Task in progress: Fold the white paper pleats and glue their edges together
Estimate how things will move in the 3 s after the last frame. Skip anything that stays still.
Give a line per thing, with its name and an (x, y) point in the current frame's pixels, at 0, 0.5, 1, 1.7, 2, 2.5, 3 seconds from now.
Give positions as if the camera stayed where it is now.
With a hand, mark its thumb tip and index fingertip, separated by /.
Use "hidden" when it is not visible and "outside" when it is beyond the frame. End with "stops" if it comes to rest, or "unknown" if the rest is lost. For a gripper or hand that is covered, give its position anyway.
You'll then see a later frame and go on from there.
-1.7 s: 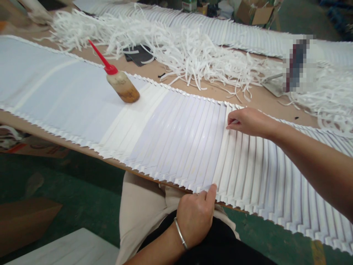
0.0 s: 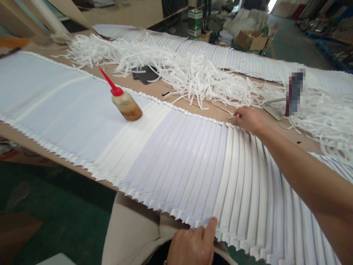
white paper strip: (225, 111) (261, 127) (238, 205) (212, 208) (214, 201) (219, 176) (218, 174)
left hand: (201, 238)/(214, 220) (206, 246)/(219, 241) (223, 249)/outside (202, 239)/(206, 242) (201, 233)/(210, 215) (198, 231)/(208, 214) (198, 232)/(208, 214)
right hand: (235, 119)/(234, 119) (270, 139)/(269, 141) (230, 249)/(234, 257) (214, 199)/(217, 202) (214, 199)/(217, 201) (225, 157)/(227, 158) (221, 157)/(223, 158)

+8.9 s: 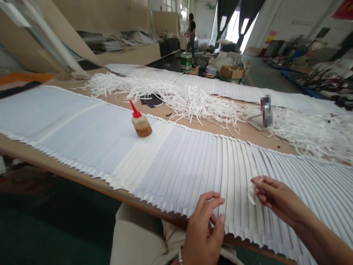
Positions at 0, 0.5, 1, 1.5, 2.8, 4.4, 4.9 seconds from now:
white paper strip: (252, 193) (238, 221) (245, 209) (215, 209) (214, 173) (214, 167) (212, 175)
left hand: (221, 215)/(224, 203) (229, 231)/(231, 241) (228, 232)/(229, 244) (209, 221)/(212, 233) (199, 227)/(206, 208) (196, 227)/(206, 208) unknown
right hand: (255, 182)/(253, 183) (250, 214)/(244, 212) (275, 213)/(268, 195) (216, 206)/(217, 209) (215, 159)/(217, 160) (217, 129)/(216, 129) (205, 123)/(205, 125)

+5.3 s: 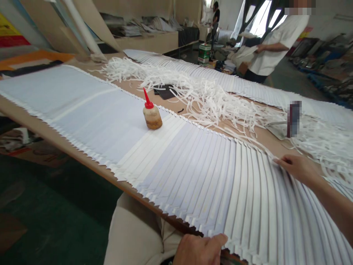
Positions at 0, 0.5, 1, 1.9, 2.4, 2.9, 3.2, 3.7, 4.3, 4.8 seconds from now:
white paper strip: (259, 145) (250, 223) (244, 222) (212, 206) (216, 191) (218, 174) (218, 174) (217, 172) (218, 173) (215, 177)
right hand: (274, 160)/(285, 169) (247, 241)/(248, 262) outside (212, 202)/(215, 206) (216, 187)/(219, 190) (223, 157)/(224, 159) (223, 156)/(224, 157) (226, 138)/(227, 140) (229, 134)/(229, 135) (219, 125)/(221, 126)

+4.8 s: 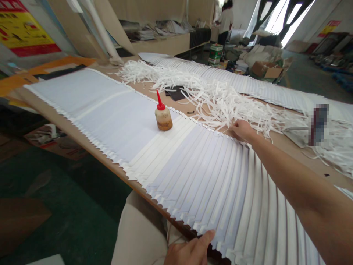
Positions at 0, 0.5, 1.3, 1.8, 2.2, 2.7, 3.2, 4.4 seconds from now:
white paper strip: (229, 125) (287, 131) (238, 250) (219, 238) (210, 214) (213, 205) (221, 181) (220, 175)
right hand: (231, 128)/(233, 129) (290, 120)/(292, 120) (264, 241)/(251, 243) (223, 231)/(224, 236) (216, 205)/(218, 208) (216, 201)/(218, 203) (230, 163)/(232, 164) (233, 141)/(234, 142)

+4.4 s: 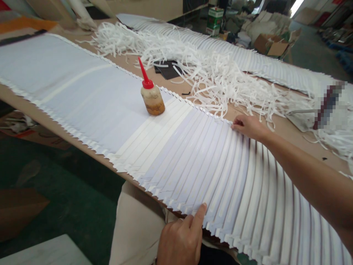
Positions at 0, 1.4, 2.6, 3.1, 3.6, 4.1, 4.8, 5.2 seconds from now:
white paper strip: hidden (265, 101) (213, 220) (204, 200) (207, 190) (215, 166) (214, 162) (213, 161)
left hand: (191, 225)/(205, 207) (189, 227)/(204, 208) (211, 225)/(213, 238) (194, 234)/(199, 242) (192, 221)/(201, 203) (189, 221)/(199, 204) (187, 221)/(199, 204) (187, 221)/(199, 204)
right hand: (233, 126)/(234, 127) (264, 93)/(264, 99) (215, 220)/(219, 224) (210, 191)/(216, 195) (212, 181)/(216, 184) (221, 145)/(225, 147) (228, 127)/(230, 128) (227, 124)/(229, 125)

